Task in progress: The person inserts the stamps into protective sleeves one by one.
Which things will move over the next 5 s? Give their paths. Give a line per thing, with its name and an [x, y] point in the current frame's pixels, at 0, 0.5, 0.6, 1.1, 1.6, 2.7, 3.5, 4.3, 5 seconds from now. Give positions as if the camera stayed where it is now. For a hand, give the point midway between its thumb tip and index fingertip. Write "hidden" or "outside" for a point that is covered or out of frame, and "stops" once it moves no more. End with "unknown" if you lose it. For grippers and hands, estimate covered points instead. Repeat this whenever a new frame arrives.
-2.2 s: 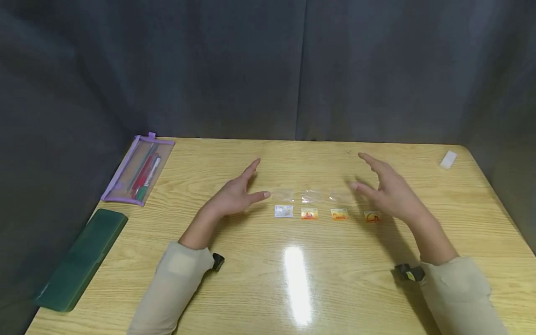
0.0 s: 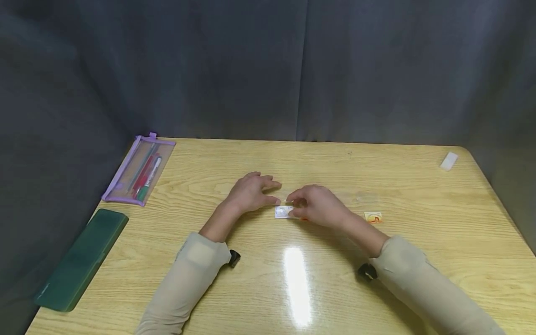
white postage stamp: [284, 211] [284, 211] [284, 211] [283, 212] [284, 213] [322, 182] [326, 176] [325, 177] [318, 181]
clear plastic sleeve: [283, 195] [283, 195] [283, 195] [282, 197] [282, 194] [285, 179] [288, 178] [291, 181] [297, 185]
left hand: [281, 191] [280, 192] [280, 193] [278, 195] [275, 194] [285, 183] [288, 180] [289, 180] [296, 185]
right hand: [288, 206] [287, 211] [287, 211] [288, 211] [289, 210] [324, 177] [329, 178] [328, 176] [322, 180]

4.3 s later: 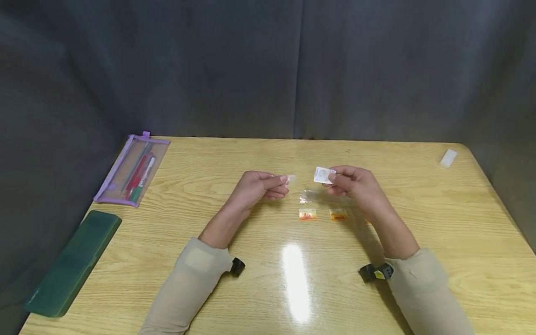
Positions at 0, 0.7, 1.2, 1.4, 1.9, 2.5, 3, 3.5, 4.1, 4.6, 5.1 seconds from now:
white postage stamp: [323, 176] [316, 180] [314, 181] [314, 181] [312, 183] stops
clear plastic sleeve: [288, 181] [294, 184] [296, 182] [296, 182] [293, 184] [295, 184] [295, 184] [295, 186] [296, 186] [298, 189] [301, 188]
left hand: [287, 180] [293, 184] [293, 182] [293, 181] [294, 181] [294, 181] [294, 182] [294, 183] [296, 181] stops
right hand: [326, 175] [320, 179] stops

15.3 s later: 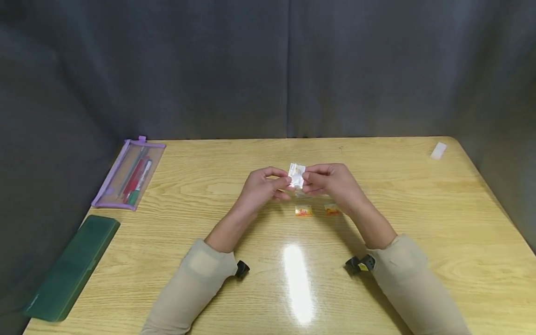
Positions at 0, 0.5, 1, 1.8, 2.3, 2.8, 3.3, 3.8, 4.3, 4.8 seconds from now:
white postage stamp: [296, 176] [282, 179] [271, 179] [269, 189] [270, 192] [270, 192] hidden hidden hidden hidden
clear plastic sleeve: [296, 177] [282, 180] [271, 180] [268, 189] [270, 192] [270, 192] hidden hidden hidden hidden
left hand: [290, 178] [276, 177] [266, 176] [262, 181] [266, 167] [283, 174] [296, 182] [298, 187] [300, 192] [298, 193]
right hand: [302, 175] [289, 177] [280, 179] [277, 183] [296, 173] [314, 185] [308, 200] [307, 207] stops

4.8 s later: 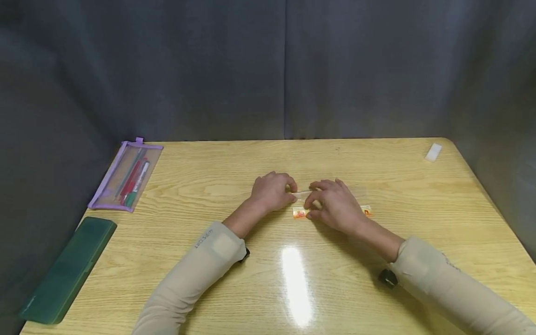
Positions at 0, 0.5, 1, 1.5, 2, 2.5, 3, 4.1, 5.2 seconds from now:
orange and yellow postage stamp: [301, 213] [302, 213] [311, 193] [317, 183] [321, 181] [318, 181] [316, 179] stops
clear plastic sleeve: [301, 194] [302, 191] [291, 186] [289, 180] [289, 187] [292, 189] [292, 187] [294, 182] [294, 182]
left hand: [296, 194] [293, 193] [287, 186] [284, 181] [285, 186] [288, 190] [287, 187] [289, 182] [291, 182]
right hand: [306, 211] [307, 211] [315, 195] [320, 183] [323, 184] [320, 183] [317, 180] stops

